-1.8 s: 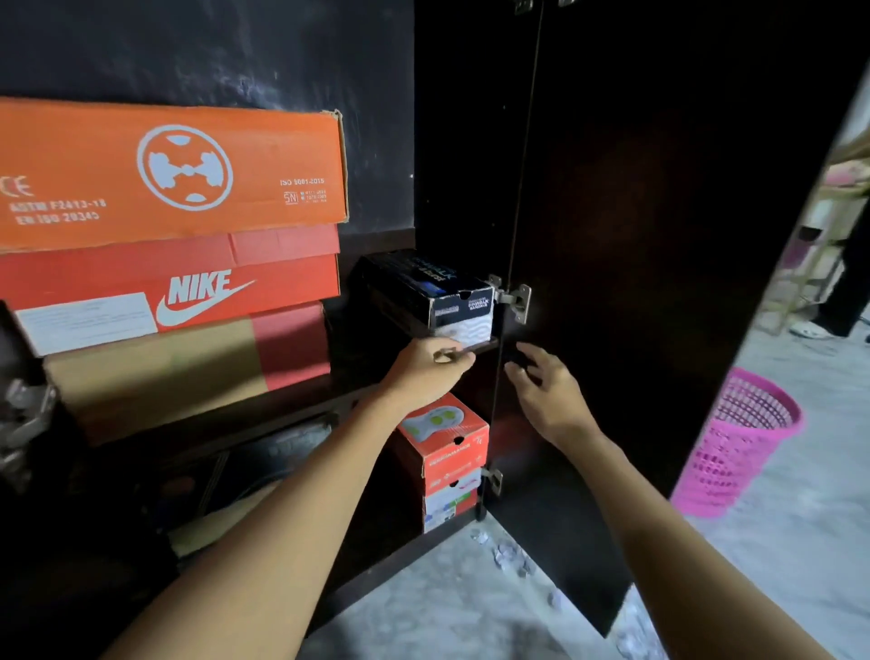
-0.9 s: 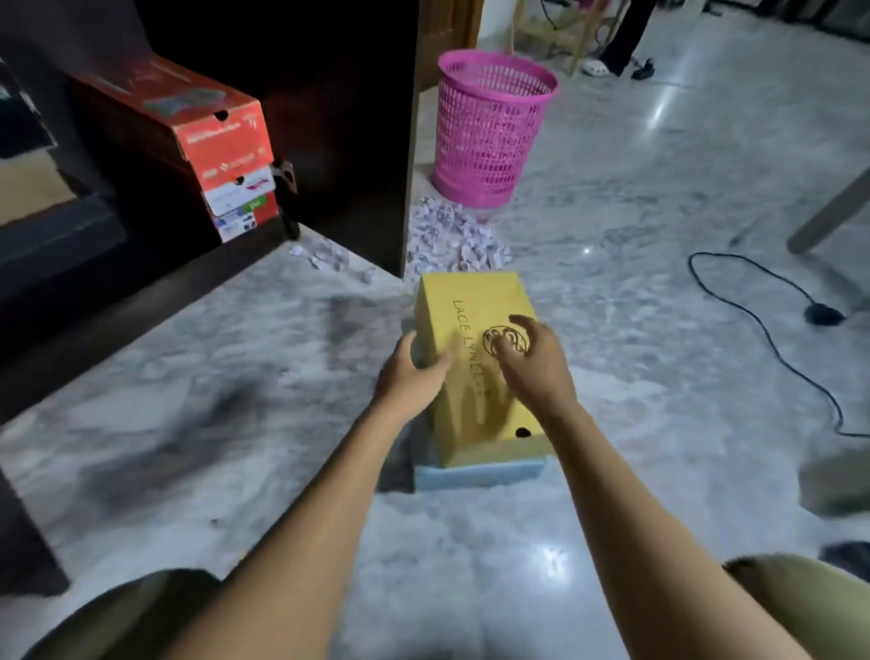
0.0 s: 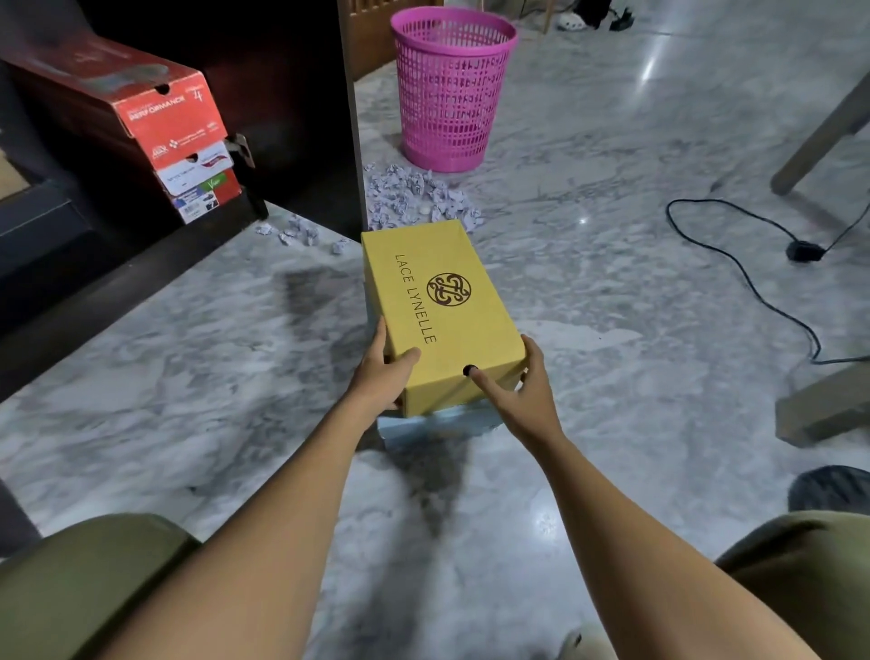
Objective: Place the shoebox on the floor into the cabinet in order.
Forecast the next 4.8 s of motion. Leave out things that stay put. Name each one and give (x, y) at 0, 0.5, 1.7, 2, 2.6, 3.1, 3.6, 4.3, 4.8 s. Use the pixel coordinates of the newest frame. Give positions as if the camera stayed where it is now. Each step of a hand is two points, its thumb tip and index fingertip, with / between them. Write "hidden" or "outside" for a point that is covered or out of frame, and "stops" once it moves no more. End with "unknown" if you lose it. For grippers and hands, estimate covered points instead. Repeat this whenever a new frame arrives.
yellow shoebox: (440, 313) (440, 309) outside outside outside outside outside outside outside
left hand: (420, 348)/(381, 313) (418, 338)/(379, 304) outside outside outside outside outside outside (368, 292)/(358, 279)
right hand: (467, 369)/(511, 337) (470, 357)/(512, 320) outside outside outside outside outside outside (403, 273)/(412, 248)

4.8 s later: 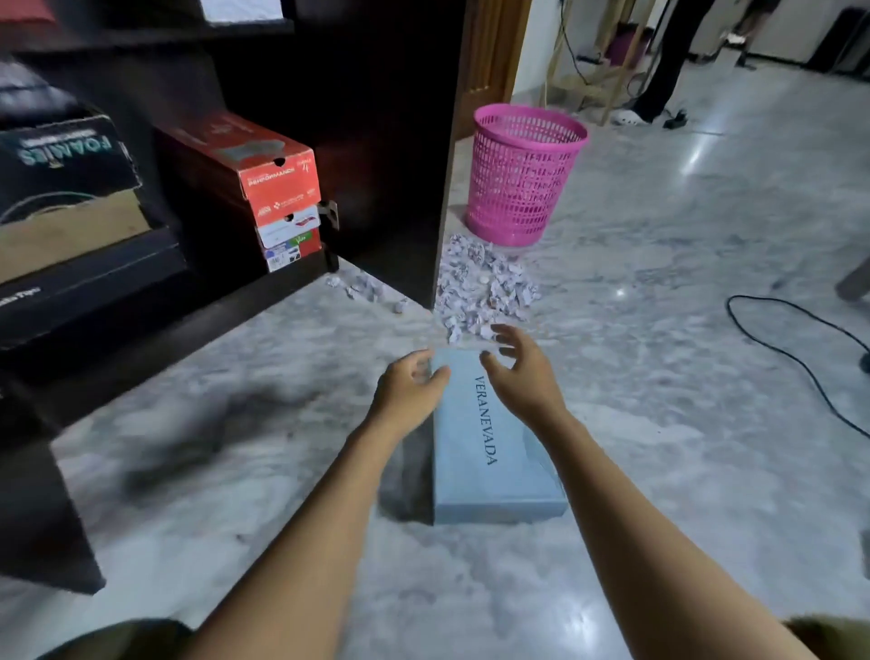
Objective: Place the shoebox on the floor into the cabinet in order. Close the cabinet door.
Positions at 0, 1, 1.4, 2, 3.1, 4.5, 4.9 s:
light blue shoebox: (492, 438) (449, 428) (435, 415) (379, 251) outside outside outside
left hand: (449, 367)/(438, 351) (452, 485)/(394, 435) (437, 471)/(387, 421) (389, 303)/(321, 251) outside outside outside
right hand: (484, 352)/(492, 327) (478, 514)/(511, 460) (467, 495)/(502, 439) (419, 319)/(473, 254) outside outside outside

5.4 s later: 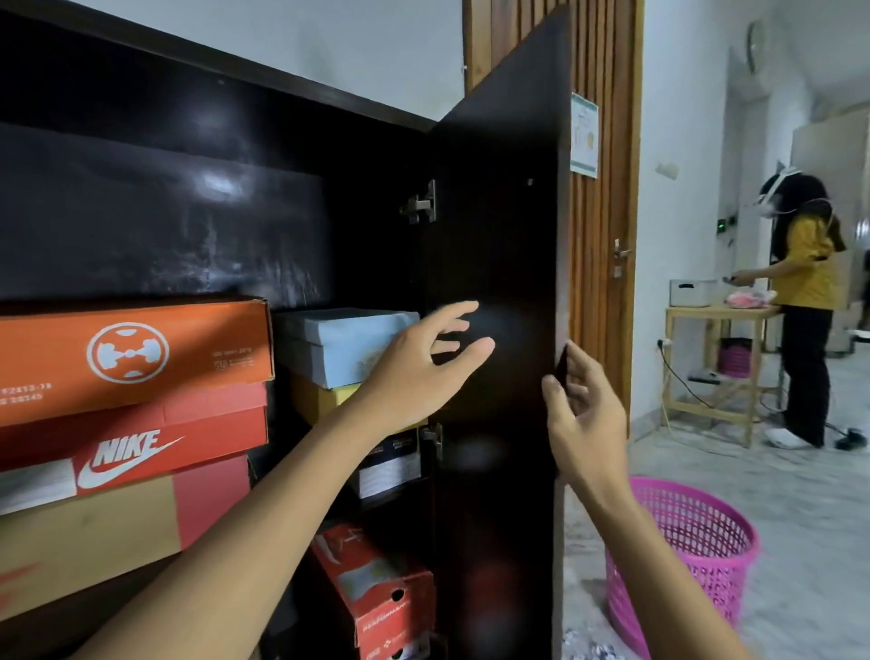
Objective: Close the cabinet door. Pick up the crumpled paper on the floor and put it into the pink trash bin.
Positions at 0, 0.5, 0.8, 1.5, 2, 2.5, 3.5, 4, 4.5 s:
dark wooden cabinet door: (500, 388) (378, 373) (371, 374) (364, 380) outside stops
dark wooden cabinet door: outside outside outside outside outside outside (80, 409) (72, 421) (176, 521)
left hand: (489, 338)/(479, 297) (305, 325)/(282, 259) (267, 322)/(247, 270) (229, 357)/(237, 347) unknown
right hand: (546, 374)/(564, 335) (299, 407)/(307, 363) (264, 405)/(277, 357) (267, 422)/(274, 373) (20, 484)/(7, 462) outside (244, 408)/(259, 357) (299, 433)/(312, 388) (506, 583)/(511, 546)

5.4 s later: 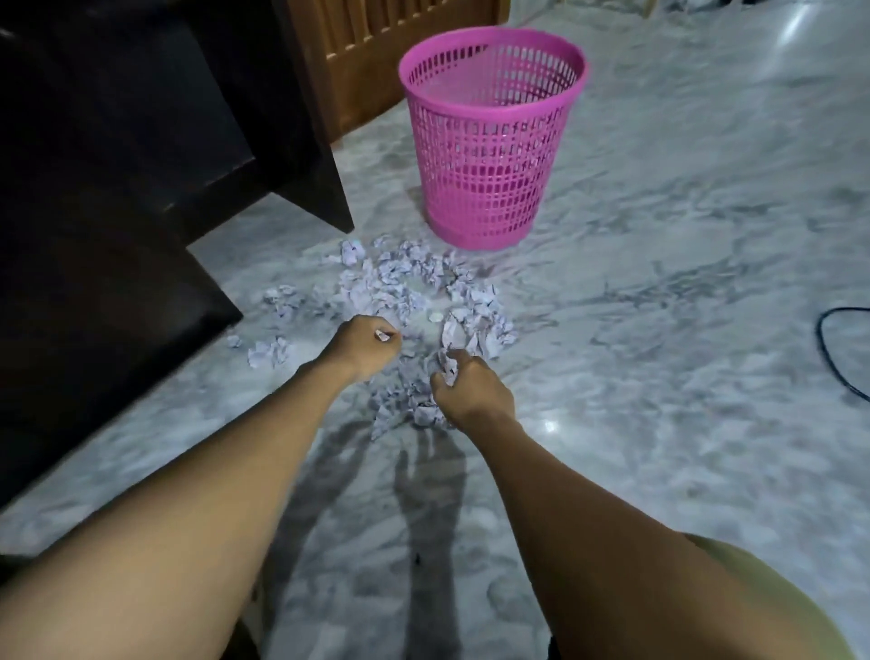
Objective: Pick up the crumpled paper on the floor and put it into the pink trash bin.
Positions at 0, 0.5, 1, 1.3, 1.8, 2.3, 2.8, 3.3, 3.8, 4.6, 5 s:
handful of crumpled paper: hidden (397, 386) (388, 377) (368, 379) (376, 390) (372, 392) (380, 380) (373, 382) stops
handful of crumpled paper: hidden (430, 387) (428, 397) (425, 391) (418, 387) (419, 385) (413, 377) (404, 383) (410, 373) (418, 360) (402, 357)
left hand: (401, 335)/(402, 342) (386, 382)/(384, 358) (405, 404)/(402, 374) (392, 402)/(382, 360) (388, 399)/(390, 370) (381, 412)/(388, 372) (394, 379)/(396, 363) (376, 380)/(379, 369) (391, 394)/(374, 374) (377, 385)/(372, 381) (378, 379)/(373, 379)
right hand: (438, 369)/(451, 349) (437, 407)/(468, 379) (414, 417)/(448, 378) (411, 415)/(439, 356) (404, 394)/(407, 372) (414, 392)/(420, 378) (406, 379)/(415, 362) (398, 388)/(398, 371) (400, 376)/(408, 376) (409, 362)/(418, 344) (383, 362)/(401, 330)

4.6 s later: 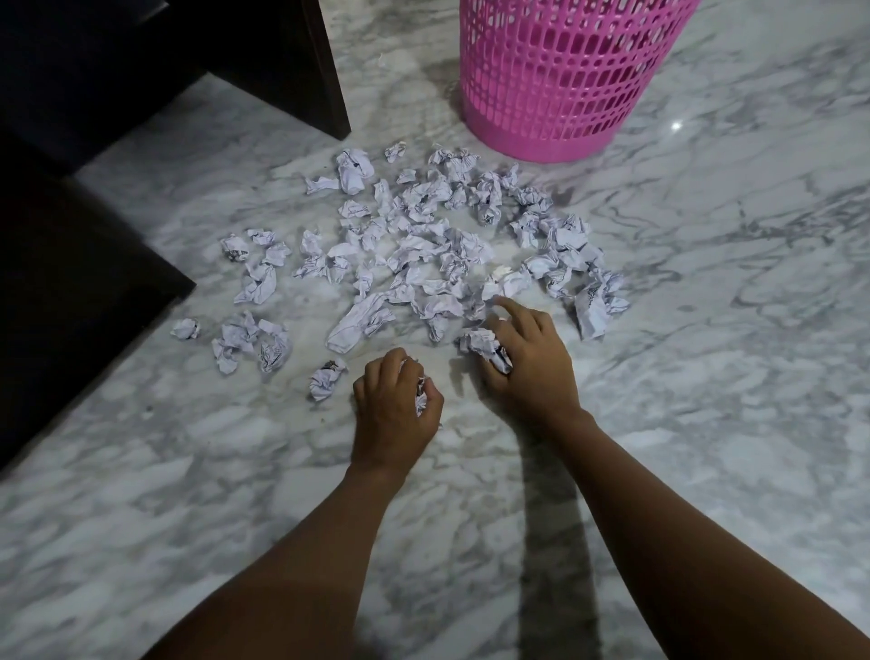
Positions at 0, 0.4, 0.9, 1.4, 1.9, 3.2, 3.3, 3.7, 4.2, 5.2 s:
handful of crumpled paper: (415, 389) (419, 381) (374, 375) (346, 368) (346, 362) (347, 353) (346, 353) (383, 386) (407, 420) (380, 297)
handful of crumpled paper: (487, 347) (464, 346) (424, 352) (424, 340) (410, 348) (421, 309) (423, 313) (437, 319) (453, 344) (471, 256)
left hand: (424, 387)/(416, 381) (426, 380)/(418, 379) (382, 365)/(377, 371) (356, 368)/(345, 359) (353, 363)/(327, 312) (368, 342)/(351, 344) (371, 343)/(351, 357) (404, 379)/(403, 376) (424, 424)/(406, 421) (413, 305)/(389, 291)
right hand: (473, 351)/(481, 320) (435, 354)/(455, 299) (415, 364)/(422, 351) (417, 340)/(422, 319) (388, 361)/(388, 306) (410, 316)/(419, 298) (412, 324)/(419, 305) (426, 333)/(431, 328) (442, 363)/(444, 340) (451, 274)/(456, 269)

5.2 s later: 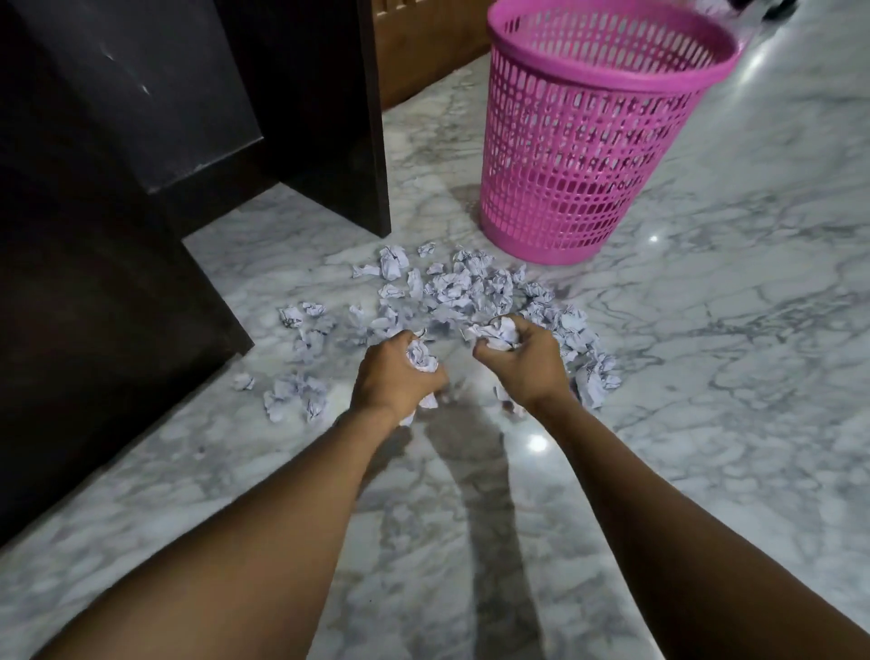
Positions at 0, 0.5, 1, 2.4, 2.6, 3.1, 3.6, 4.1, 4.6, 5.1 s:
handful of crumpled paper: (420, 362) outside outside hidden hidden hidden hidden hidden hidden hidden
handful of crumpled paper: (495, 333) outside outside hidden hidden hidden hidden hidden hidden hidden
bunch of crumpled paper: (428, 299) (428, 299) (428, 299) (428, 299) (428, 299) (379, 343) (393, 338) (397, 353) (401, 352) (404, 329)
left hand: (447, 370)/(427, 358) outside outside (306, 302)/(277, 292) (329, 366)/(265, 356) (353, 361)/(288, 339) (384, 345)/(334, 285) (395, 334)/(377, 302) (392, 328)/(384, 315) (405, 302)/(399, 295)
right hand: (478, 347)/(482, 343) outside (631, 2)/(638, 6) (375, 261)/(376, 247) (389, 320)/(391, 303) (405, 332)/(437, 291) (423, 322)/(437, 271) (390, 345)/(386, 308) (394, 338)/(388, 326) (403, 322)/(395, 307)

